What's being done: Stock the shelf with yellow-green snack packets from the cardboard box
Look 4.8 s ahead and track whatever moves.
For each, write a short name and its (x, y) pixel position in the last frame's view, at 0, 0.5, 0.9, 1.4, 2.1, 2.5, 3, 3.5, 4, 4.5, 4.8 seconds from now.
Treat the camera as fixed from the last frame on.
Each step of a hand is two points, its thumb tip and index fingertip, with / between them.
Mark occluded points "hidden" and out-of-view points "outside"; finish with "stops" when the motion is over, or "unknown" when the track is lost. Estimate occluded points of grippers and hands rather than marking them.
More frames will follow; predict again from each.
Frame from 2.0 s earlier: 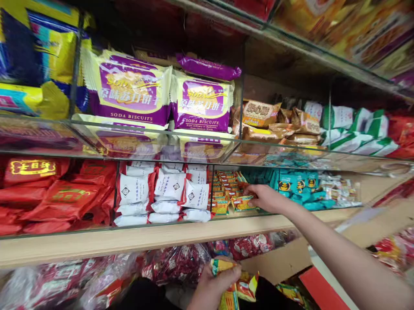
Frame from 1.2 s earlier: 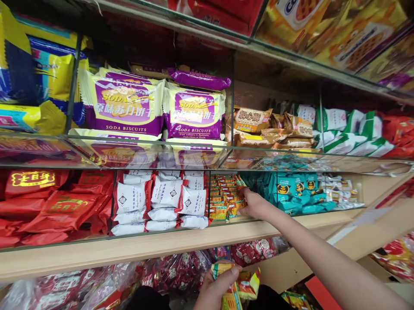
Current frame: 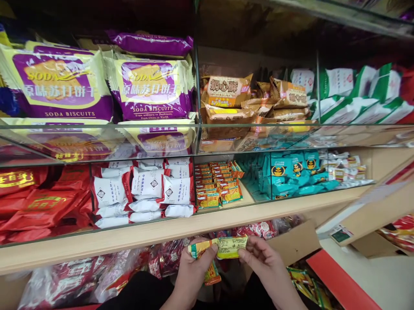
yellow-green snack packet: (231, 247) (229, 253) (227, 255) (231, 246) (250, 283) (232, 195) (228, 196) (227, 197) (231, 199) stops
yellow-green snack packet: (206, 261) (202, 256) (202, 256) (220, 275) (218, 273) (212, 270) (214, 268) (217, 268) (224, 261) (233, 249) (243, 263)
left hand: (216, 244)/(213, 247) (215, 244)/(213, 245) (214, 241)/(211, 246) (224, 250)/(230, 250) (229, 283)/(228, 271) (220, 250)/(221, 253) (223, 252)/(222, 254) (220, 244)/(222, 252) (224, 252)/(225, 245) (232, 254)/(225, 244) (239, 268)/(233, 243)
right hand: (241, 251)/(242, 246) (242, 253)/(239, 251) (242, 253)/(246, 264) (242, 266)/(237, 271) (260, 285)/(243, 255) (240, 197)/(237, 188) (232, 203)/(230, 190) (233, 200)/(230, 193) (235, 253)/(231, 241) (251, 246)/(246, 245) (256, 265)/(249, 246)

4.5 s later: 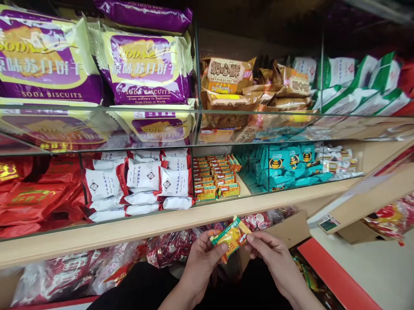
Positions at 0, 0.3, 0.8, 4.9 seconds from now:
yellow-green snack packet: (230, 239) (240, 251) (243, 174) (242, 177)
left hand: (229, 243)/(222, 234) (236, 255)/(230, 233) (243, 268)/(239, 254) unknown
right hand: (248, 235)/(243, 235) (252, 252)/(246, 235) (245, 176)/(245, 174) unknown

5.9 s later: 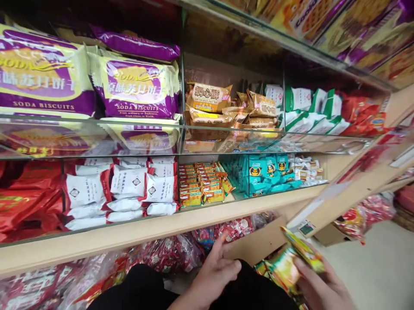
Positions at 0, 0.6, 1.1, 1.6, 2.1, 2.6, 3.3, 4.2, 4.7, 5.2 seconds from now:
yellow-green snack packet: (303, 250) (226, 237) (220, 246) (221, 247) (213, 257) (218, 258) (219, 177) (217, 174) stops
yellow-green snack packet: (285, 270) (204, 255) (212, 265) (214, 269) (216, 274) (219, 279) (232, 267) hidden hidden (230, 276)
left hand: (240, 264)/(228, 234) (214, 258)/(211, 239) (216, 247)/(219, 243) (217, 246)/(220, 245) (202, 239)/(222, 245) (215, 249)/(226, 250) (231, 271)/(236, 261) unknown
right hand: (296, 265)/(296, 245) (231, 238)/(228, 247) (237, 245)/(232, 241) (239, 247)/(236, 245) (229, 277)/(217, 270) (224, 267)/(221, 256) (225, 183)/(226, 183) (220, 189)/(223, 184) (219, 190)/(220, 184) (216, 186)/(218, 184)

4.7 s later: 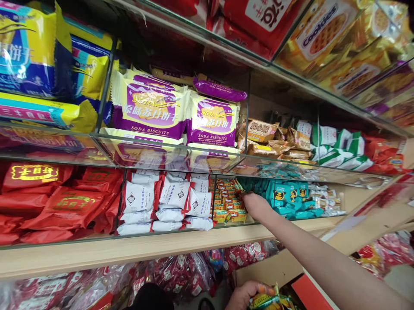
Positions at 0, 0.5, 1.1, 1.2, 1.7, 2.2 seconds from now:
yellow-green snack packet: (240, 189) (240, 188) (253, 200) (253, 200) (253, 200) hidden
yellow-green snack packet: hidden (264, 298) (257, 266) (258, 262) (271, 234) (257, 208)
right hand: (241, 205)/(242, 200) (239, 201)/(240, 199) (269, 263)/(265, 260) (271, 263)/(270, 261) (277, 238)/(274, 228) (262, 206)/(254, 202)

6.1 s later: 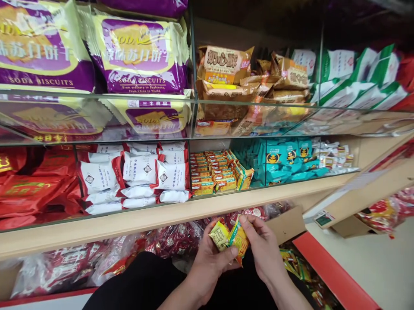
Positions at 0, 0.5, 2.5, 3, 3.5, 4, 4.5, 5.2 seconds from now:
yellow-green snack packet: (239, 239) (249, 245) (201, 149) (196, 148) stops
yellow-green snack packet: (220, 236) (225, 241) hidden hidden (228, 224) (248, 230) (252, 235) (233, 226)
right hand: (240, 219)/(240, 219) (249, 217)/(248, 221) (197, 138)/(193, 135) (204, 194)/(200, 177) (222, 181)/(223, 185) (257, 223)/(252, 218) (278, 230)/(266, 224) (243, 225)/(240, 200)

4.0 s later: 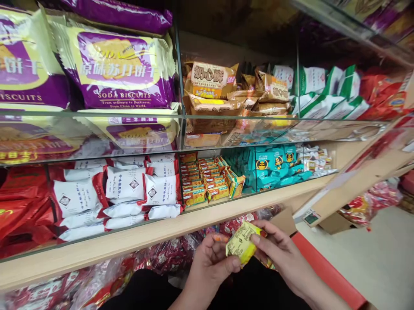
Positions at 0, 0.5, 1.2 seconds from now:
yellow-green snack packet: (243, 243) (248, 248) (228, 241)
left hand: (243, 261)/(232, 241) (231, 261)/(235, 259) (221, 253)/(216, 237)
right hand: (251, 234)/(246, 228) (272, 241)/(260, 234) (238, 239)/(233, 212)

